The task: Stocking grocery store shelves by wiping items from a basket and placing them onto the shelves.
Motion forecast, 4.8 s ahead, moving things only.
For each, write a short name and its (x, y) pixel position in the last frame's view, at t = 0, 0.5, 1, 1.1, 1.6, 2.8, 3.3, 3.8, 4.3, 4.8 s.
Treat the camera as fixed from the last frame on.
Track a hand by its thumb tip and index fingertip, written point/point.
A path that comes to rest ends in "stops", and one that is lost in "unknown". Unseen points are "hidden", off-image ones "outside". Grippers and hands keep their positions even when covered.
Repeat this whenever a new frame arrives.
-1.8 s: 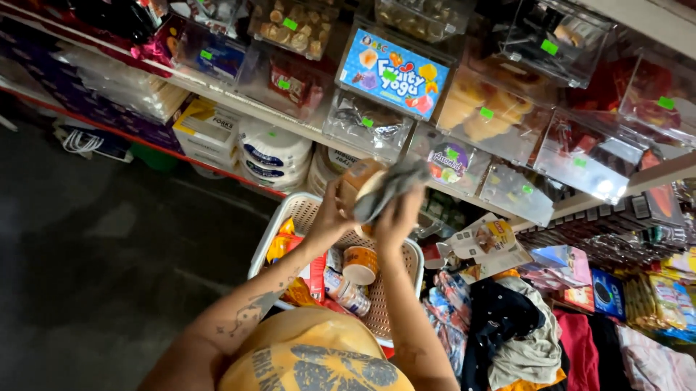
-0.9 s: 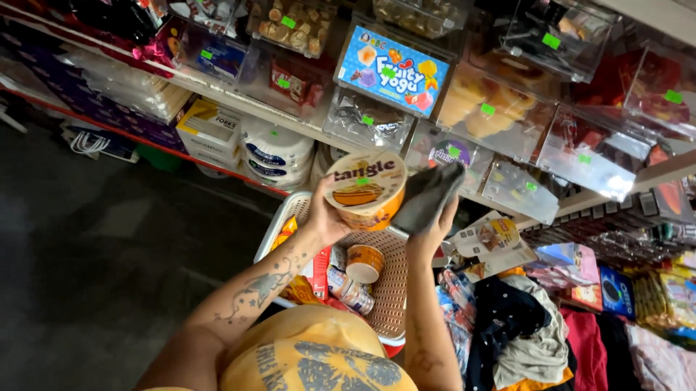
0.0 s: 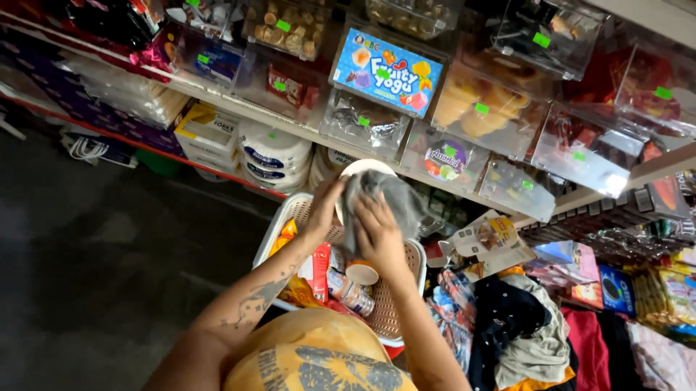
orange Tangle pasta cup: (364, 191) (357, 193) (362, 188) (366, 191) (369, 190) (374, 197) (590, 165) hidden hidden hidden
gray wiping cloth: (386, 204) (390, 202) (389, 233) (416, 221) (376, 210) (401, 224) (688, 263) hidden outside outside
left hand: (353, 179)/(359, 168) (333, 168)/(338, 168) (326, 167)/(349, 174) (331, 171)/(347, 175) (350, 170)/(352, 159) (336, 165)/(358, 179) (485, 214)/(512, 46) unknown
right hand: (363, 224)/(358, 198) (394, 219)/(391, 201) (407, 216)/(402, 215) (420, 215)/(419, 213) (376, 227)/(367, 213) (372, 236)/(414, 203) (534, 223)/(656, 182) unknown

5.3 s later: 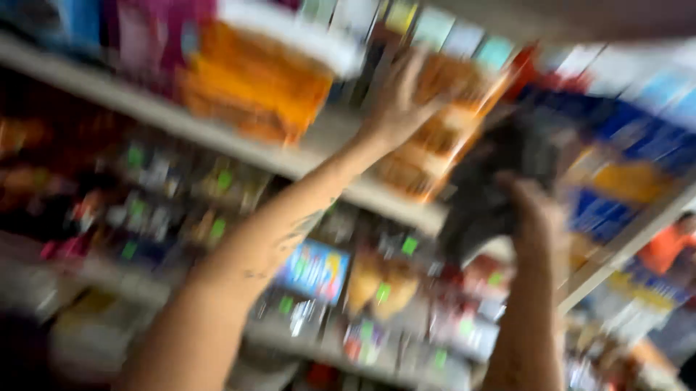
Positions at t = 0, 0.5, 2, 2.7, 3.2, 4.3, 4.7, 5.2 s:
orange Tangle pasta cup: outside outside outside (255, 279) (258, 273) (277, 261) (274, 257) (277, 266)
gray wiping cloth: (498, 190) outside outside (267, 293) (276, 305) (307, 295) (282, 306) (304, 311)
left hand: (457, 100)/(435, 52) outside outside (251, 344)/(251, 282) (248, 329)/(236, 284) (267, 310)/(255, 263) (248, 263)/(236, 266) (242, 272)/(265, 287)
right hand: (509, 185)/(527, 165) outside outside (265, 290)/(271, 266) (266, 303)/(273, 274) (309, 279)/(309, 266) (261, 317)/(263, 286) (314, 304)/(316, 295)

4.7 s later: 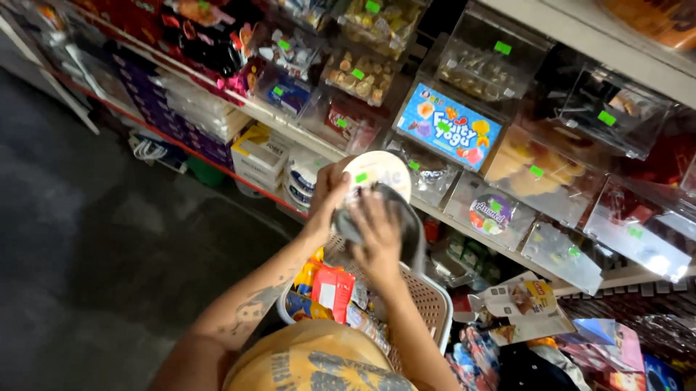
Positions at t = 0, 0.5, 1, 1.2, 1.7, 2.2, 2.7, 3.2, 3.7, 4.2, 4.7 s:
orange Tangle pasta cup: (375, 187) (377, 195) (373, 218) (380, 224) (379, 190) (375, 206) (389, 217) (390, 219) (407, 218) (401, 210) (421, 227)
gray wiping cloth: (383, 220) (407, 225) (377, 226) (418, 228) (406, 221) (393, 221) (435, 234) (460, 236) (442, 242) (430, 223) (455, 252)
left hand: (353, 170)/(344, 163) (346, 177)/(370, 191) (372, 243)/(372, 166) (377, 240)/(348, 161) (343, 179)/(354, 161) (343, 196)/(376, 210) (357, 197)/(384, 208) (368, 186)/(376, 184) (369, 172)/(390, 191) (388, 199)/(374, 183) (387, 191)/(393, 193)
right hand: (361, 224)/(366, 196) (419, 222)/(424, 208) (383, 210)/(389, 198) (417, 191)/(405, 203) (352, 218)/(350, 197) (404, 218)/(414, 193) (449, 224)/(451, 211) (457, 233)/(482, 221) (450, 239)/(466, 224) (398, 227)/(448, 217) (464, 240)/(467, 228)

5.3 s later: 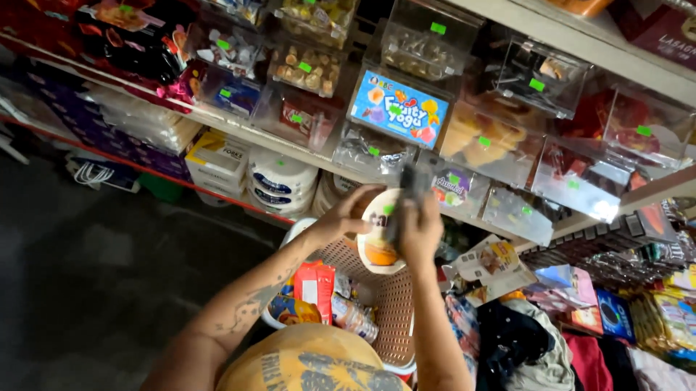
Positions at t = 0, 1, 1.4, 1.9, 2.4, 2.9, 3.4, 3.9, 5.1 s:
orange Tangle pasta cup: (385, 231) (409, 196) (399, 200) (399, 199) (422, 191) (420, 190) (410, 194) (413, 192) (422, 218)
gray wiping cloth: (409, 202) (430, 216) (436, 200) (433, 208) (410, 207) (415, 246) (403, 261) (400, 229) (471, 208)
left hand: (379, 230)/(383, 184) (385, 172)/(397, 152) (400, 196)/(390, 150) (398, 186)/(375, 139) (395, 169)/(406, 148) (374, 161)/(393, 156) (369, 164)/(382, 155) (388, 161)/(405, 144) (385, 179)/(400, 165)
right hand: (403, 206)/(409, 191) (400, 216)/(403, 207) (439, 199)/(436, 185) (430, 194)/(440, 178) (386, 215)/(395, 197) (456, 240)/(441, 222) (487, 227)/(464, 210) (368, 244)/(366, 239) (477, 228)/(472, 217)

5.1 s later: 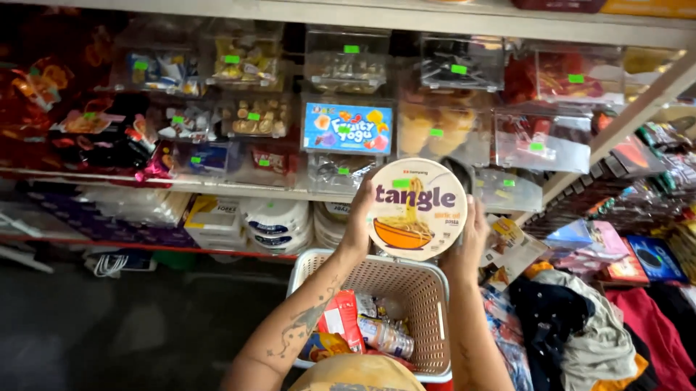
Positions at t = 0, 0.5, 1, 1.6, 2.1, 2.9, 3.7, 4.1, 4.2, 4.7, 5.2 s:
orange Tangle pasta cup: (415, 209) (397, 204) (408, 210) (401, 188) (409, 189) (409, 198) (431, 174) (429, 205) (431, 219) (418, 218) (424, 199)
gray wiping cloth: (459, 185) (413, 211) (438, 184) (400, 215) (427, 220) (425, 255) (436, 238) (480, 200) (467, 207) (446, 207) (447, 263)
left hand: (368, 184)/(380, 168) (363, 183)/(374, 167) (370, 184)/(386, 165) (357, 174)/(368, 161) (366, 177)/(373, 157) (369, 175)/(377, 165) (398, 162)/(393, 161) (421, 219)/(409, 164) (421, 231)/(419, 174) (404, 222)/(410, 172) (377, 172)/(393, 164)
right hand: (470, 201)/(464, 193) (401, 232)/(401, 225) (412, 210)/(411, 199) (380, 237)/(384, 233) (425, 217)/(463, 203) (475, 211)/(470, 200) (408, 246)/(417, 230) (445, 228)/(447, 205) (437, 223)/(435, 213) (462, 185)/(459, 181) (419, 259)/(482, 194)

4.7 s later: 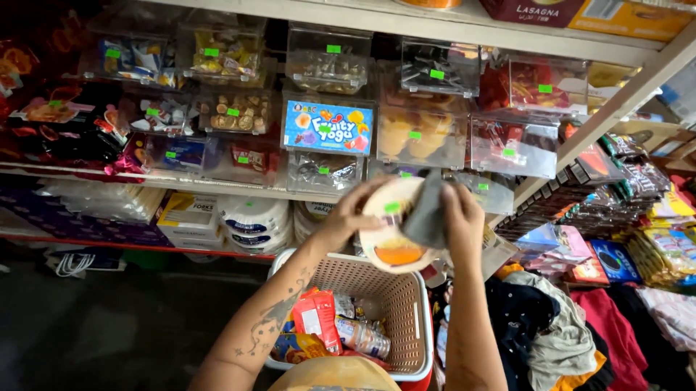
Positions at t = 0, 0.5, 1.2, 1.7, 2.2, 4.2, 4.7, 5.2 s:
orange Tangle pasta cup: (400, 224) (407, 205) outside hidden outside outside outside outside
gray wiping cloth: (427, 214) (427, 269) outside outside outside outside (461, 10) (466, 12)
orange Tangle pasta cup: (430, 3) (430, 3) (430, 3) (430, 3) (430, 3) outside outside outside
left hand: (387, 227)/(394, 178) (363, 177)/(378, 170) outside unknown
right hand: (443, 193)/(440, 190) (400, 264)/(462, 203) unknown

